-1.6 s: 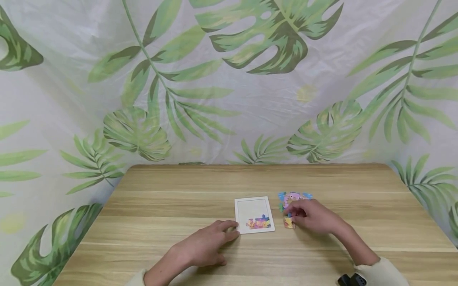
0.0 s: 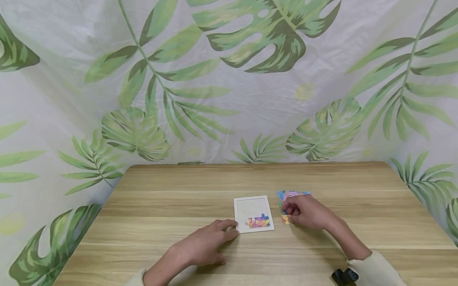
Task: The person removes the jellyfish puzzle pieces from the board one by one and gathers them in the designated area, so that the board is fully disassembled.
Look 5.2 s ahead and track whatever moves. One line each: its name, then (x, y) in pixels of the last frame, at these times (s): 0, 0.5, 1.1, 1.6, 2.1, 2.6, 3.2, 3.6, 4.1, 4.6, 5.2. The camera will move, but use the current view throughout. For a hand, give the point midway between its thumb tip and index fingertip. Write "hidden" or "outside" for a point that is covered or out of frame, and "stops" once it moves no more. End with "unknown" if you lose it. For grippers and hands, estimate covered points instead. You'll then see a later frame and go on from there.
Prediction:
pink-orange edge puzzle piece: (253, 222) (253, 222) (253, 222) (254, 223) (255, 223) (255, 224) (265, 221) (283, 220) (300, 220) stops
left hand: (225, 246) (225, 246) (230, 244) (237, 246) (237, 245) (235, 246) stops
right hand: (277, 215) (267, 215) (249, 217) (247, 221) (248, 221) (247, 220) (256, 219) (275, 216) (291, 216) stops

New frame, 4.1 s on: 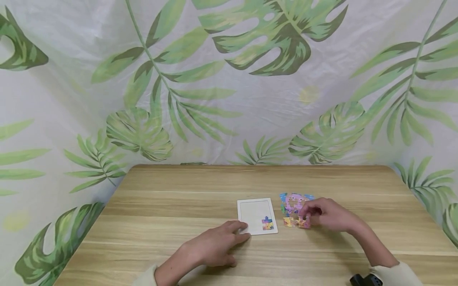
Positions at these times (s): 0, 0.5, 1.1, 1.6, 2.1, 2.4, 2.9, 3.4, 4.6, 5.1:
right hand: (294, 219) (295, 220) (292, 219) (292, 218) (293, 219) (295, 219) (288, 218) (266, 218) (258, 223) (258, 220)

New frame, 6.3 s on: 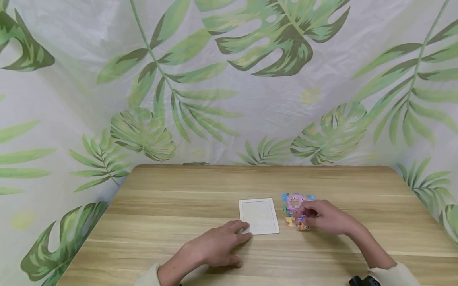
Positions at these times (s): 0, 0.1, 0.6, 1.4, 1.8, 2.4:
purple-yellow corner puzzle piece: (302, 223) (306, 223) (321, 224) (318, 223) (315, 222) (315, 222)
right hand: (291, 219) (295, 220) (307, 220) stops

